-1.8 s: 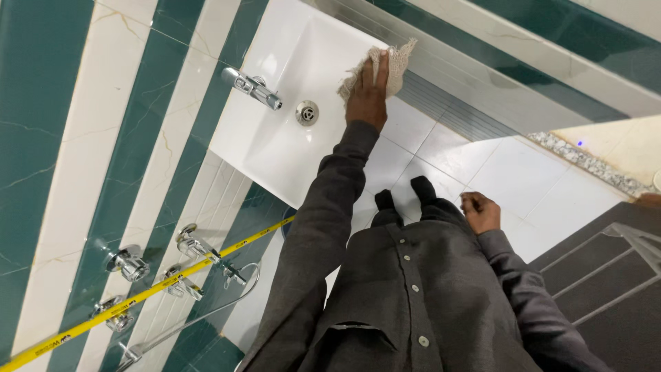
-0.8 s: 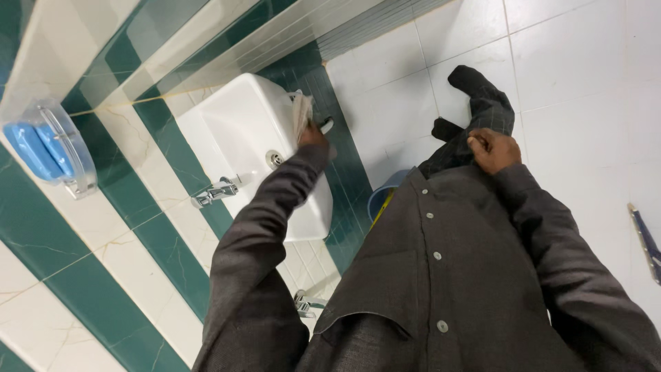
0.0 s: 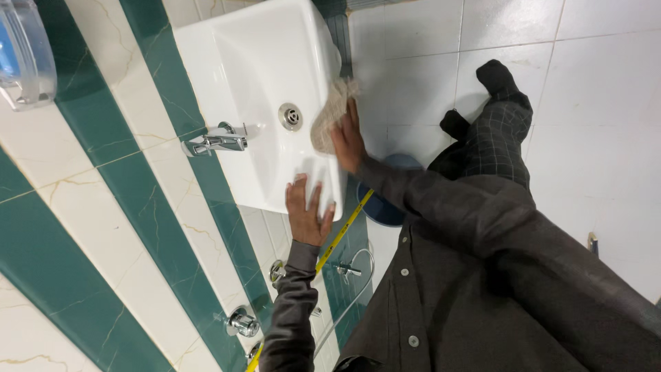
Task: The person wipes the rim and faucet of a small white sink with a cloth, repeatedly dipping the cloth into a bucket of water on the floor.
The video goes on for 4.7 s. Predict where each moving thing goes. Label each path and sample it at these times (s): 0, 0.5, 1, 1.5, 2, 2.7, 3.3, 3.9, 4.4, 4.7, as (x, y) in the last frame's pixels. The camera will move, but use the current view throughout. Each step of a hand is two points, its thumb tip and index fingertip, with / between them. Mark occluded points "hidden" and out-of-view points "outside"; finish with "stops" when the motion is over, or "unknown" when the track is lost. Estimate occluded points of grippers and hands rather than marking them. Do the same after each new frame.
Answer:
beige cleaning cloth: (334, 114) (358, 182) (347, 3) (389, 61) (312, 4) outside outside outside outside (257, 6)
left hand: (341, 209)/(332, 186) (299, 197)/(275, 182) (305, 199)/(285, 180) (295, 192)/(258, 199) (298, 184)/(262, 200) (283, 166)/(255, 186) (285, 159)/(254, 182) (287, 157)/(256, 179) (287, 157)/(260, 175) (290, 150)/(258, 173)
right hand: (329, 121)/(335, 104) (358, 181)/(361, 170) (347, 47)/outside (378, 95)/(381, 30) (347, 60)/(315, 45) (329, 7)/outside outside outside (309, 27)/(256, 11) (315, 51)/(265, 37)

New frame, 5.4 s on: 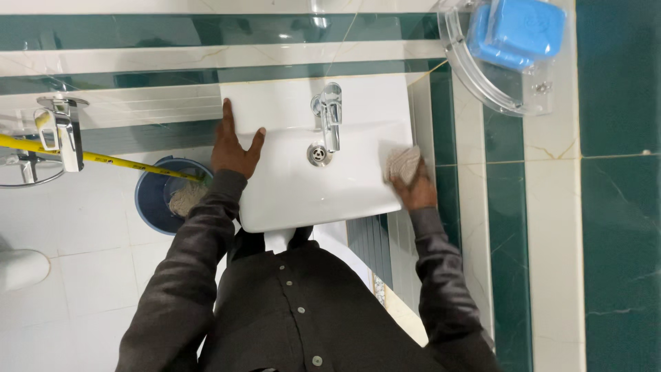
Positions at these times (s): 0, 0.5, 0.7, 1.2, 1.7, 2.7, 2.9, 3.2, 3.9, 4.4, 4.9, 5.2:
beige cleaning cloth: (404, 164) (395, 121) (397, 132) (382, 237) (370, 94) (383, 114) (386, 114) (382, 101) (400, 119) (407, 135) (409, 125) (411, 178)
left hand: (263, 131)/(222, 98) (261, 137)/(221, 103) (258, 134)/(219, 101) (267, 132)/(226, 99) (271, 132)/(228, 99) (269, 134)/(228, 99) (271, 133)/(231, 98) (271, 134)/(231, 99) (272, 133)/(233, 96) stops
right hand: (393, 180)/(425, 157) (387, 132)/(408, 96) (398, 147)/(416, 114) (405, 235)/(397, 226) (351, 112)/(362, 89) (376, 141)/(378, 125) (381, 137)/(392, 98) (359, 138)/(364, 101) (397, 133)/(428, 103) (403, 151)/(433, 125) (412, 124)/(421, 117) (399, 192)/(424, 181)

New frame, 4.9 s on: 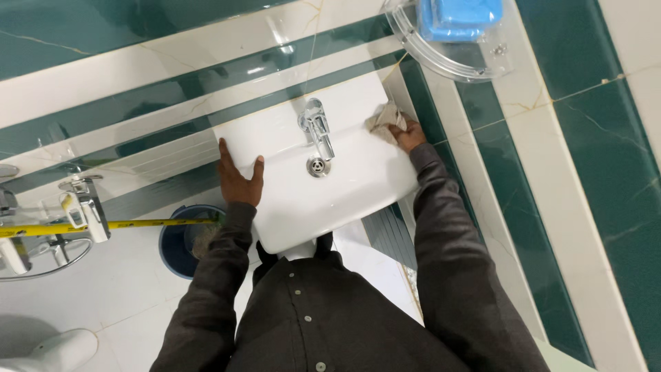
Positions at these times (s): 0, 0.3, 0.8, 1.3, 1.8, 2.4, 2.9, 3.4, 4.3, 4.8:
beige cleaning cloth: (386, 121) (402, 167) (359, 205) (349, 210) (366, 194) (271, 237) (266, 206) (345, 218) (272, 142) (261, 137)
left hand: (262, 158)/(220, 138) (263, 158)/(223, 137) (266, 158)/(223, 137) (263, 159)/(219, 140) (261, 160)/(223, 145) (253, 159)/(225, 138) (252, 159)/(227, 141) (255, 157)/(226, 135) (278, 208)/(247, 195) (279, 206)/(247, 193)
right hand: (387, 119)/(395, 111) (394, 184)/(415, 167) (346, 205)/(392, 201) (333, 215)/(374, 212) (355, 201)/(368, 185) (273, 244)/(281, 215) (265, 218)/(274, 188) (346, 225)/(345, 202) (264, 157)/(274, 123) (249, 139)/(270, 114)

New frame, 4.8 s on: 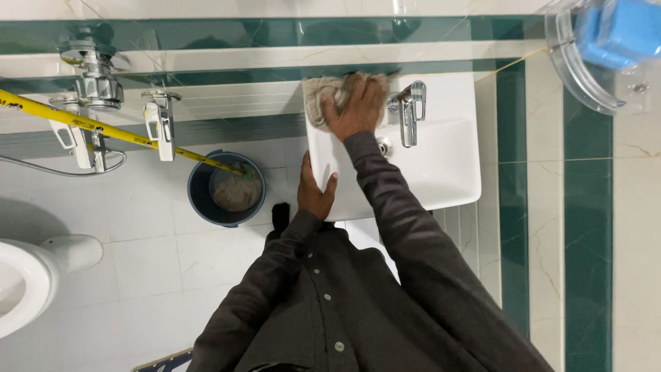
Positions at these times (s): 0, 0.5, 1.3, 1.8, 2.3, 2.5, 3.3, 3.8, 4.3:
beige cleaning cloth: (339, 99) (331, 104) (330, 109) (317, 129) (320, 95) (323, 104) (333, 122) (344, 129) (320, 122)
left hand: (335, 175)/(306, 152) (333, 179)/(305, 154) (329, 152)/(294, 131) (284, 142)/(285, 139) (295, 118)/(269, 100) (292, 134)/(261, 123) (329, 121)/(294, 98) (340, 127)/(363, 95) (305, 141)/(330, 111)
right hand: (327, 97)/(356, 78) (326, 106)/(348, 77) (346, 104)/(341, 84) (362, 135)/(370, 112) (371, 116)/(403, 88) (367, 120)/(395, 99) (359, 137)/(369, 114) (466, 121)/(474, 112) (435, 185)/(439, 179)

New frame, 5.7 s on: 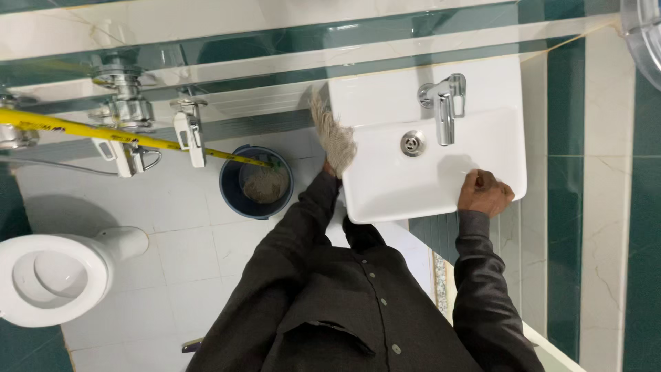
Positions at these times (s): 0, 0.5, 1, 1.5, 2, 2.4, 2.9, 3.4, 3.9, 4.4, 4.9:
beige cleaning cloth: (335, 136) (351, 151) (356, 130) (320, 126) (331, 196) (346, 167) (374, 127) (354, 177) (369, 215) (354, 197) (343, 182)
left hand: (339, 125)/(345, 119) (353, 138)/(323, 111) (336, 116)/(346, 110) (327, 103)/(338, 97) (359, 188)/(347, 166) (353, 169)/(326, 119) (387, 139)/(410, 97) (353, 181)/(370, 149) (366, 217)/(384, 191) (354, 218)/(373, 198) (342, 134)/(334, 125)

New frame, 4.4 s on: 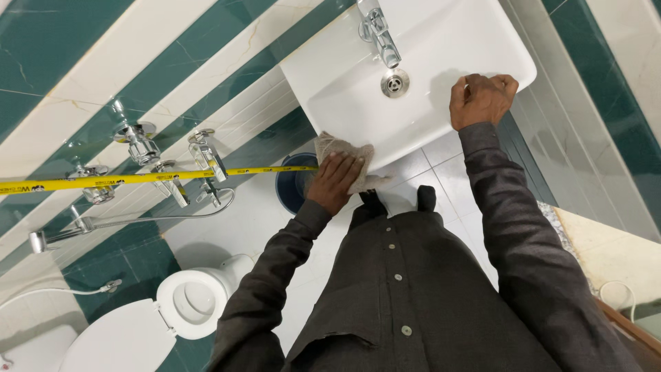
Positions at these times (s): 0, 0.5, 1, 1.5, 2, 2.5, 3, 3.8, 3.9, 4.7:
beige cleaning cloth: (347, 161) (340, 152) (322, 179) (320, 137) (368, 159) (430, 117) (327, 148) (538, 97) (539, 96) (460, 68)
left hand: (358, 182)/(363, 154) (312, 108)/(311, 103) (324, 136)/(332, 122) (321, 121)/(292, 110) (348, 164)/(339, 160) (415, 112)/(415, 112) (348, 154)/(320, 135) (520, 64)/(516, 66) (492, 70)/(491, 72) (337, 126)/(308, 106)
right hand: (462, 84)/(463, 92) (464, 80)/(466, 85) (467, 78)/(472, 84) (465, 76)/(468, 78) (436, 77)/(439, 83) (435, 77)/(442, 83) (434, 86)/(437, 87) (504, 146)/(535, 109) (491, 142)/(512, 101) (445, 106)/(446, 98)

